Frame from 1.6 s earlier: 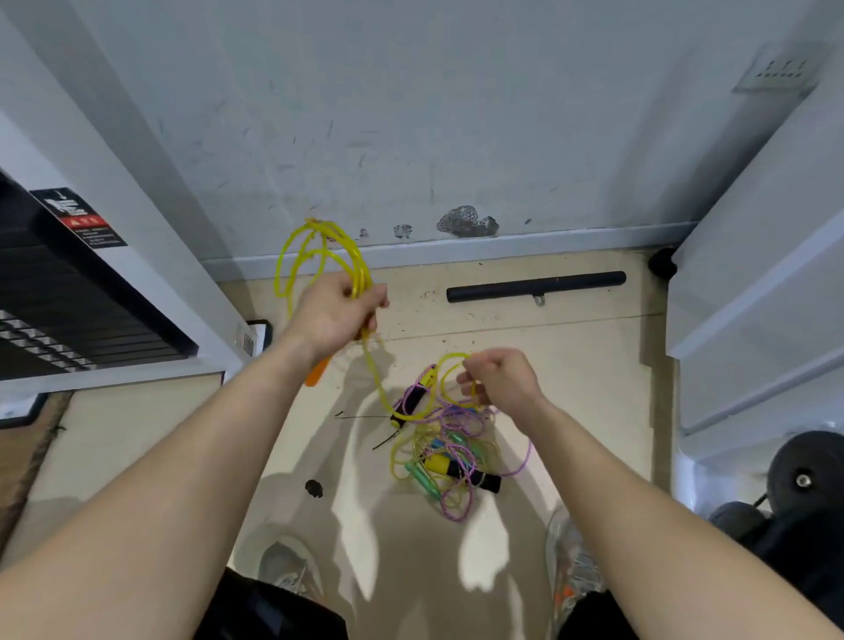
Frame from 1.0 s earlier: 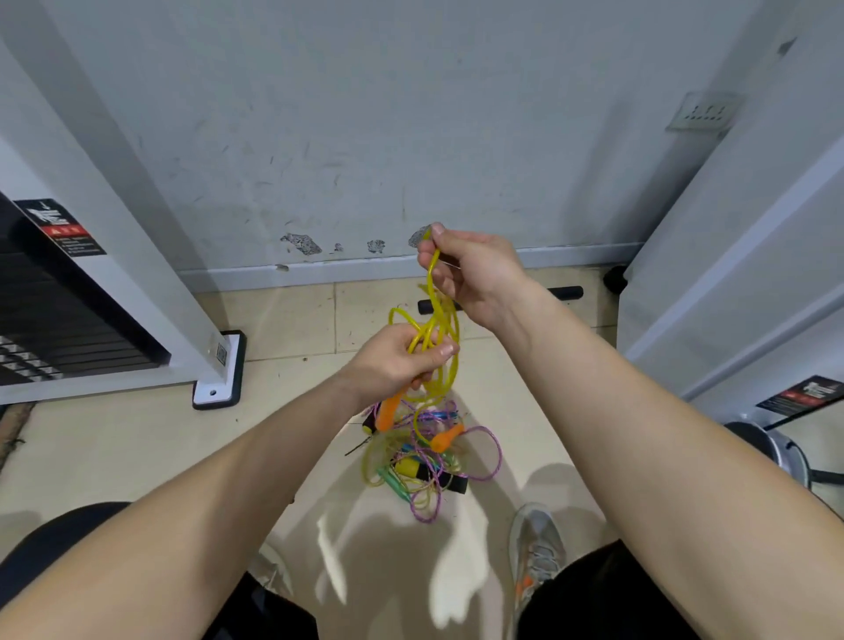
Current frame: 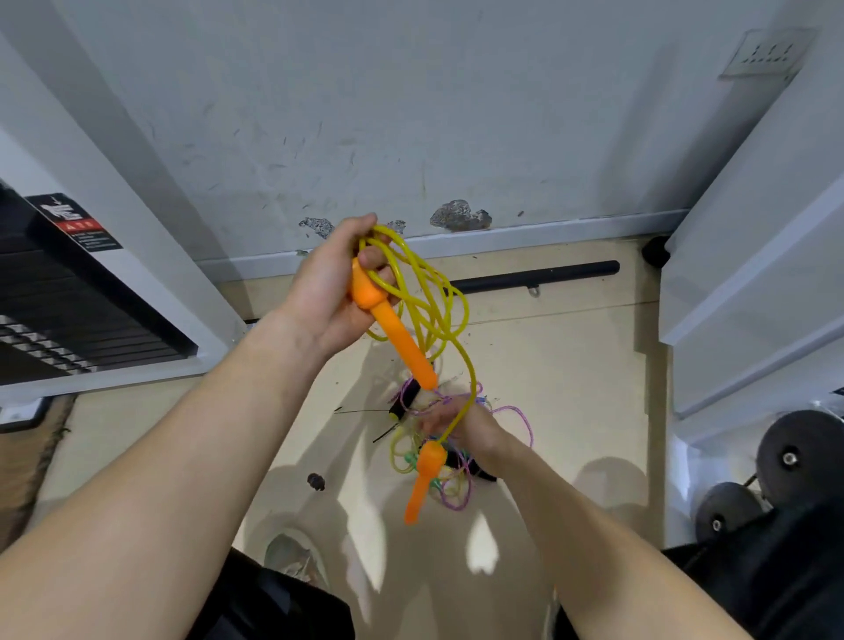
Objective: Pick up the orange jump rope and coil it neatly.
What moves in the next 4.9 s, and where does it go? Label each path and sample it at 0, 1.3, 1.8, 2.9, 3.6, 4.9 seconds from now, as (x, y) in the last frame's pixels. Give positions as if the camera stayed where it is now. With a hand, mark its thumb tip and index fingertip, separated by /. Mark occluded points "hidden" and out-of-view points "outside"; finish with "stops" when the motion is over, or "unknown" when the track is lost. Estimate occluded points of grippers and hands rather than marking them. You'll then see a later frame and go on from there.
jump rope with orange handles and yellow cord: (406, 337) (408, 375) (381, 402) (427, 391) (433, 414) (416, 388)
left hand: (378, 222)/(372, 243) (401, 302)/(428, 311) (429, 314)/(431, 327) (440, 345)/(446, 368) (435, 307)/(439, 332) (386, 278)/(419, 286)
right hand: (430, 418)/(422, 431) (439, 306)/(430, 314) (397, 334)/(424, 320) (450, 319)/(451, 325) (462, 286)/(490, 320) (431, 346)/(403, 322)

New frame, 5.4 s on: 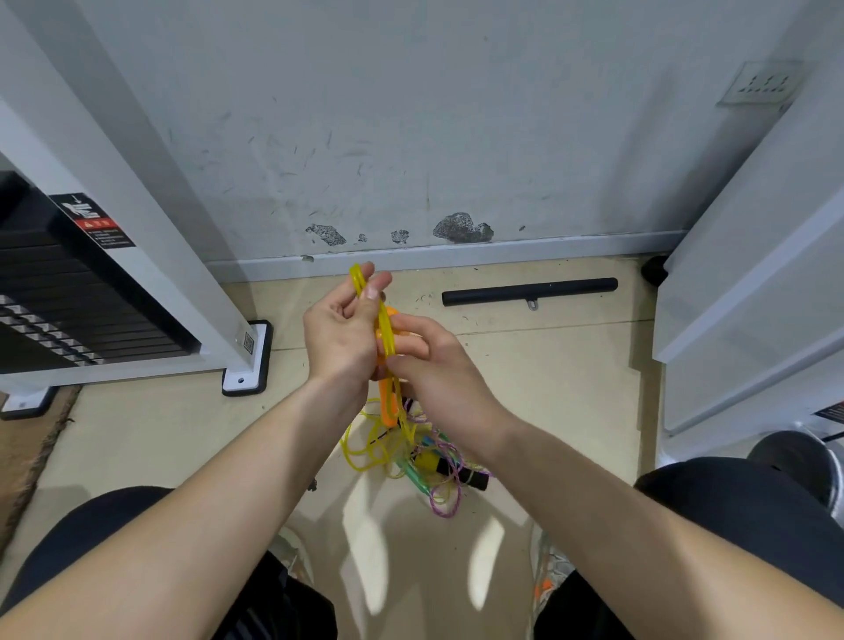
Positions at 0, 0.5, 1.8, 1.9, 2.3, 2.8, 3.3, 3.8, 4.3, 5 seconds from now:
jump rope with orange handles and yellow cord: (388, 376) (403, 300) (402, 410) (402, 405) (422, 407) (421, 364) (410, 322) (416, 298) (421, 424) (400, 302)
left hand: (373, 288)/(374, 270) (349, 287)/(352, 276) (406, 367)/(400, 327) (409, 365)/(399, 321) (430, 348)/(401, 309) (414, 341)/(400, 296) (384, 306)/(350, 276) (384, 296)/(367, 282) (411, 379)/(418, 336) (370, 288)/(339, 254)
right hand: (386, 364)/(375, 322) (358, 391)/(357, 323) (420, 387)/(421, 394) (416, 390)/(417, 388) (433, 368)/(437, 379) (422, 358)/(427, 350) (414, 336)/(413, 327) (410, 336)/(437, 389) (444, 390)/(441, 396) (416, 326)/(406, 346)

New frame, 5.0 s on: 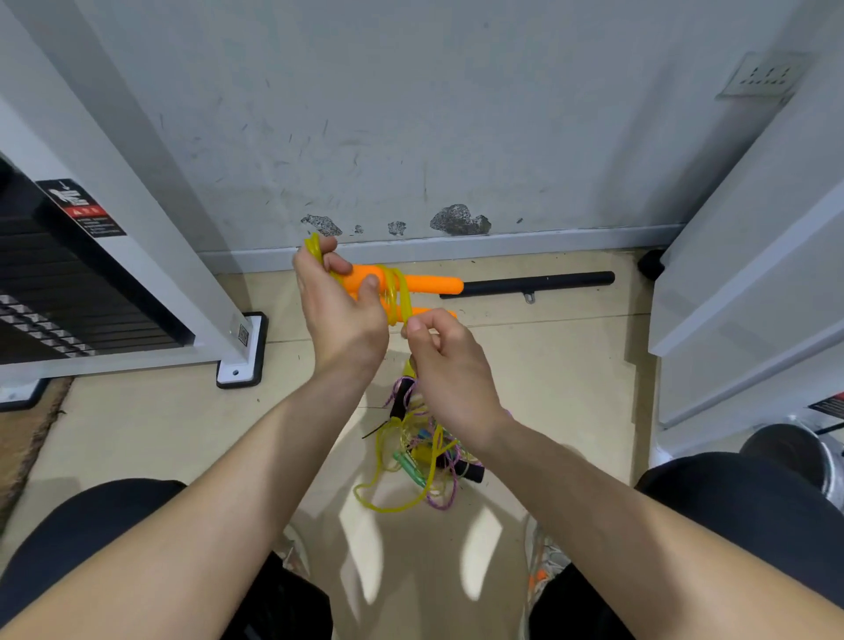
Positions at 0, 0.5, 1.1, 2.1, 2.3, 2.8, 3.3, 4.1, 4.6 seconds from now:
jump rope with orange handles and yellow cord: (398, 293) (406, 297) (410, 398) (399, 286) (406, 293) (407, 372) (413, 306) (412, 285) (420, 371)
left hand: (367, 278)/(336, 244) (373, 294)/(359, 274) (401, 351)/(409, 310) (351, 274)/(322, 260) (364, 285)/(339, 268) (395, 326)/(391, 283) (383, 281)/(363, 239) (371, 281)/(354, 263) (399, 328)/(397, 290)
right hand: (414, 317)/(404, 337) (402, 335)/(436, 378) (426, 386)/(457, 390) (424, 339)/(411, 367) (422, 339)/(408, 365) (439, 365)/(437, 379) (447, 311)/(447, 320) (431, 309)/(474, 359) (451, 370)/(472, 372)

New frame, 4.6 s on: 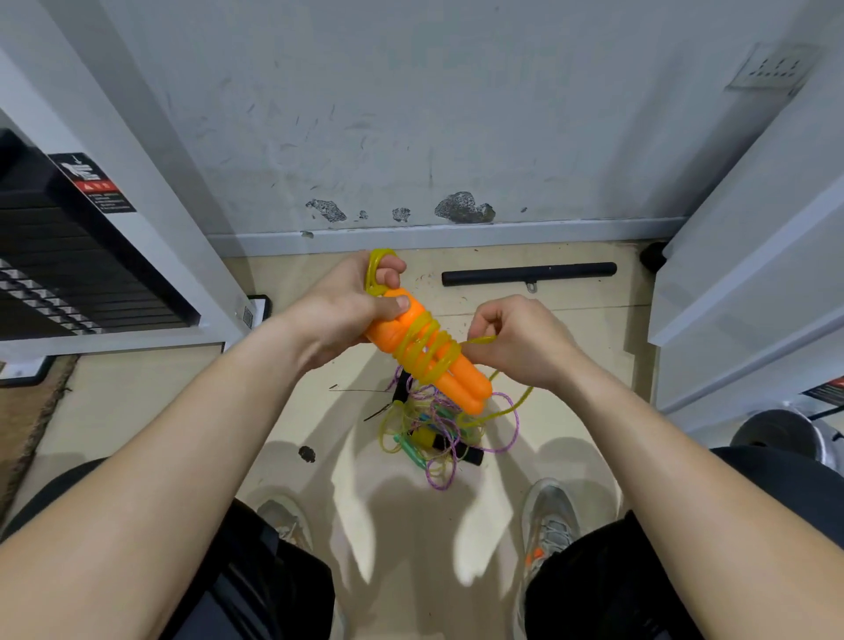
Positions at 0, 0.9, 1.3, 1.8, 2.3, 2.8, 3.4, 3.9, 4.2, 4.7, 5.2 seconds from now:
jump rope with orange handles and yellow cord: (427, 350) (418, 284) (422, 272) (423, 340) (427, 341) (407, 288) (414, 280) (412, 301) (414, 293) (409, 299) (412, 310)
left hand: (407, 306)/(407, 270) (366, 260)/(340, 237) (375, 272)/(359, 253) (396, 299)/(394, 268) (405, 279)/(405, 245) (359, 256)/(342, 224) (363, 261)/(341, 242) (370, 265)/(350, 242) (361, 268)/(340, 248) (365, 284)/(349, 265) (380, 287)/(371, 266)
right hand: (458, 349)/(478, 351) (447, 301)/(439, 329) (441, 293)/(465, 349) (456, 347)/(466, 343) (452, 339)/(478, 345) (436, 304)/(425, 339) (438, 303)/(481, 337) (438, 305)/(440, 325) (478, 284)/(469, 306) (477, 299)/(482, 312) (466, 322)/(481, 344)

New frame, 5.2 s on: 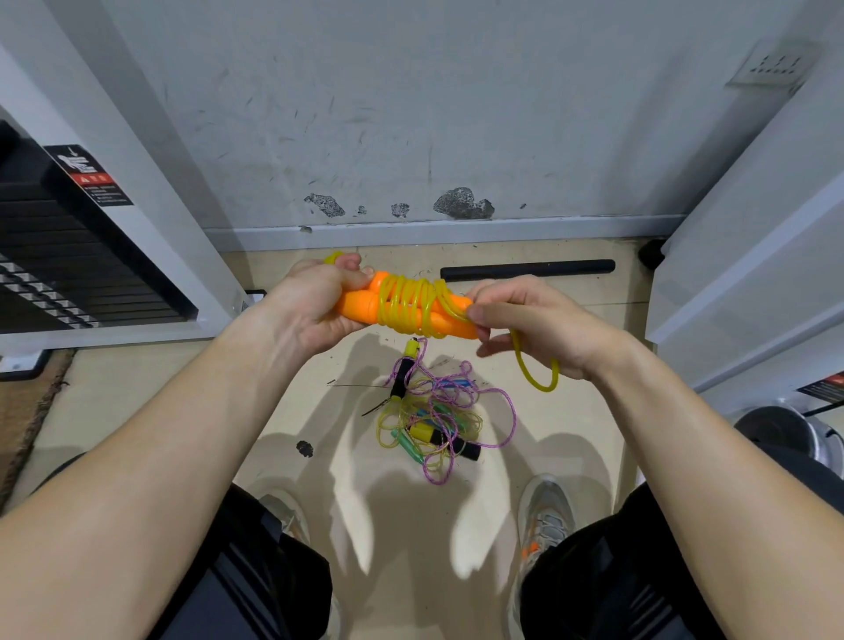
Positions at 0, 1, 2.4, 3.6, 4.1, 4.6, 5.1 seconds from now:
jump rope with orange handles and yellow cord: (410, 305) (435, 313) (425, 311) (440, 290) (429, 278) (439, 362) (448, 355)
left hand: (378, 281)/(369, 261) (459, 280)/(403, 266) (452, 280)/(429, 302) (451, 271)/(454, 282) (424, 258)/(462, 270) (441, 406)/(448, 304) (459, 398)/(449, 281)
right hand: (464, 317)/(478, 340) (481, 285)/(493, 306) (468, 274)/(472, 287) (465, 265)/(461, 276) (462, 259)/(472, 290) (477, 338)/(450, 316) (459, 301)/(470, 274)

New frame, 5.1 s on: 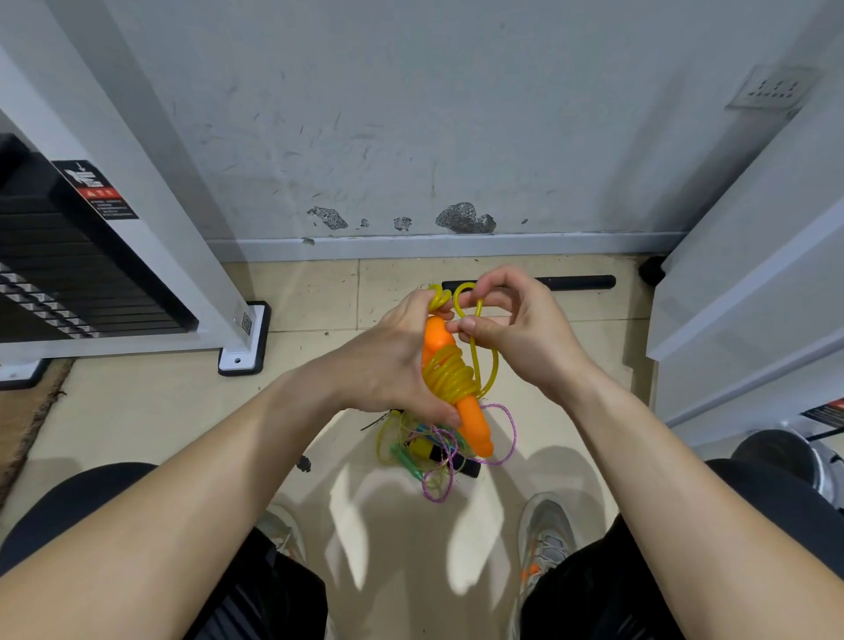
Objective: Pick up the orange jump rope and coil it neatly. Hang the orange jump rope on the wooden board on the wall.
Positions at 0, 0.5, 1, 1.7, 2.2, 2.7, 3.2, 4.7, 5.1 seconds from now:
jump rope with orange handles and yellow cord: (451, 376) (460, 375) (461, 388) (451, 407) (442, 383) (450, 386) (457, 383) (406, 255) outside
left hand: (462, 421)/(453, 301) (442, 304)/(464, 304) (431, 299)/(461, 326) (434, 318)/(449, 339) (425, 329)/(431, 305) (440, 332)/(441, 311) (431, 334)/(460, 320) (386, 214)/(387, 209) outside
right hand: (463, 322)/(474, 296) (469, 304)/(456, 284) (454, 331)/(444, 277) (446, 332)/(447, 327) (444, 343)/(441, 333) (435, 344)/(447, 332) (443, 355)/(438, 334) (405, 193)/(400, 206) outside

